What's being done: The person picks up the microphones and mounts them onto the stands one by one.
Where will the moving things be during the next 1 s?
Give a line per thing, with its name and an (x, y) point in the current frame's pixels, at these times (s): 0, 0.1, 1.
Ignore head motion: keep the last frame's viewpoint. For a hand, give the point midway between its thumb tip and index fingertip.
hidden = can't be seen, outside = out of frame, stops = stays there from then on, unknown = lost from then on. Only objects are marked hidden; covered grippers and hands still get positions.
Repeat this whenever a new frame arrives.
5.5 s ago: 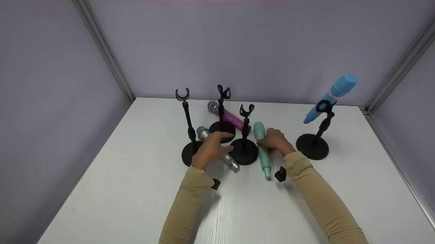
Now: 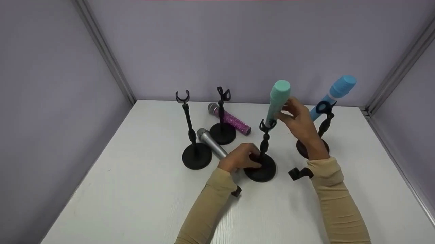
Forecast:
right hand: (275, 105) (272, 105) (267, 113)

